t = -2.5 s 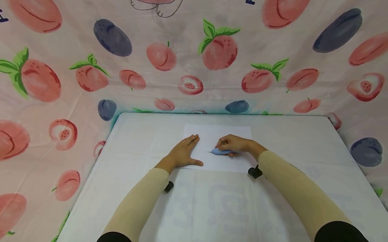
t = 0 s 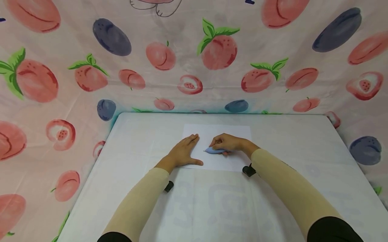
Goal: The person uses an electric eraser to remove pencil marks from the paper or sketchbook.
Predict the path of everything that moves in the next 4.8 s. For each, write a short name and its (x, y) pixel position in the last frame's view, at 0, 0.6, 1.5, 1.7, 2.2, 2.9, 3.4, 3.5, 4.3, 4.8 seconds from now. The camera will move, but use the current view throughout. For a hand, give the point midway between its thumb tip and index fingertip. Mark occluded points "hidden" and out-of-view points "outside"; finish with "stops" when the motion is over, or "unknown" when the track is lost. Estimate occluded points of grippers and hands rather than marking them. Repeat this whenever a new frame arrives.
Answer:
light blue electric eraser: (217, 151) (221, 150) (221, 152) (221, 152) (222, 151) (225, 145) (225, 143) (226, 143) (235, 142) (241, 141)
right hand: (212, 148) (215, 148) (216, 149) (215, 149) (216, 147) (220, 143) (223, 142) (223, 141) (233, 140) (240, 140)

